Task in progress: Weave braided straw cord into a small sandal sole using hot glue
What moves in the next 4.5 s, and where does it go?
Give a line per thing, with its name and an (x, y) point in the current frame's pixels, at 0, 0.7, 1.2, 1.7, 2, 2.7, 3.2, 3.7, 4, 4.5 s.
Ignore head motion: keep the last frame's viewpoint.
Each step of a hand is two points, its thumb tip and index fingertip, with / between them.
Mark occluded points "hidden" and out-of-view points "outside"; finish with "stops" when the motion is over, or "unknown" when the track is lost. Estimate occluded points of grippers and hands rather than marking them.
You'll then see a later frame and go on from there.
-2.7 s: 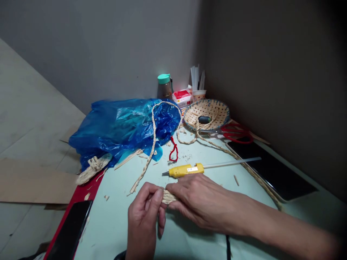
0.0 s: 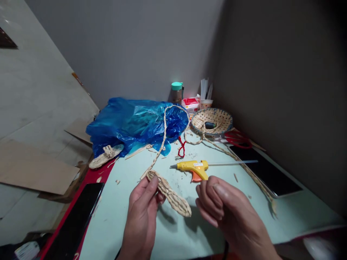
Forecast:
braided straw sandal sole: (169, 194) (173, 200) (171, 195) (177, 197) (180, 193) (186, 200) (180, 193) (185, 193) (177, 190) (162, 182)
left hand: (160, 174)/(162, 175) (163, 180)/(166, 181) (168, 183)/(164, 183) (173, 184)/(168, 185) (174, 183)/(170, 180) (181, 188)/(179, 188) (175, 181)/(173, 181) (172, 175)/(174, 171) (183, 188)/(181, 189) (165, 178)/(166, 179)
right hand: (214, 180)/(220, 207) (189, 199)/(182, 184) (180, 203)/(174, 194) (187, 208)/(179, 198) (185, 202)/(182, 196) (193, 208)/(189, 219) (180, 210)/(178, 194) (186, 210)/(180, 218) (178, 216)/(173, 211) (193, 203)/(189, 223)

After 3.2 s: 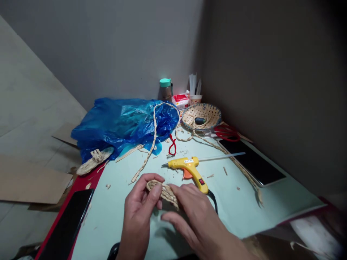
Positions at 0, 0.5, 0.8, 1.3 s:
braided straw sandal sole: (168, 194) (172, 193) (164, 191) (148, 184)
left hand: (161, 182)/(161, 181) (157, 176)/(161, 171) (170, 189)/(169, 189) (152, 179)/(153, 180)
right hand: (165, 211)/(166, 195) (172, 211)/(167, 220) (165, 217)/(162, 212) (180, 203)/(176, 223)

